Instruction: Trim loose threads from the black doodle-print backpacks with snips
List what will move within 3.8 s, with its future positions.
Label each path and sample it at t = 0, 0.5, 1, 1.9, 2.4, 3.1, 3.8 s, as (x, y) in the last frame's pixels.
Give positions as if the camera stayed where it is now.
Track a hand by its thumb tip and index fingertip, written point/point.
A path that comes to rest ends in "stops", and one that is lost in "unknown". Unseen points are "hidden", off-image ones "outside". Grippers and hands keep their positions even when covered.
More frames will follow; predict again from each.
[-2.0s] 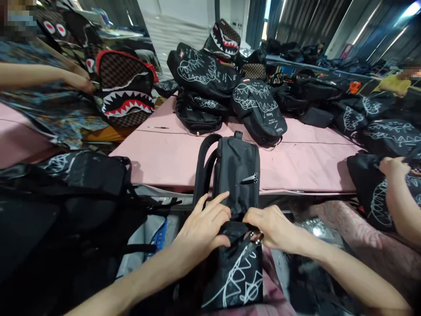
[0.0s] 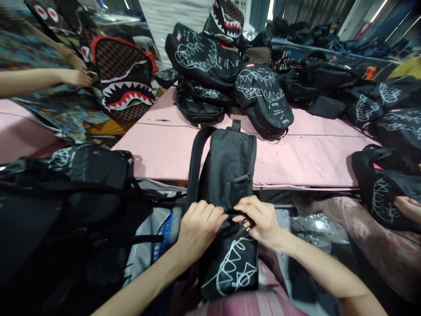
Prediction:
black doodle-print backpack: (228, 211) (194, 212) (231, 204) (233, 216) (233, 214) (233, 215) (239, 210)
left hand: (222, 216)/(218, 220) (149, 220)/(157, 219) unknown
right hand: (239, 218)/(233, 212) (243, 190)/(237, 188) (265, 229)/(246, 225) (254, 221)/(241, 215) (252, 224)/(239, 224) (254, 233)/(240, 228) (248, 257)/(241, 254)

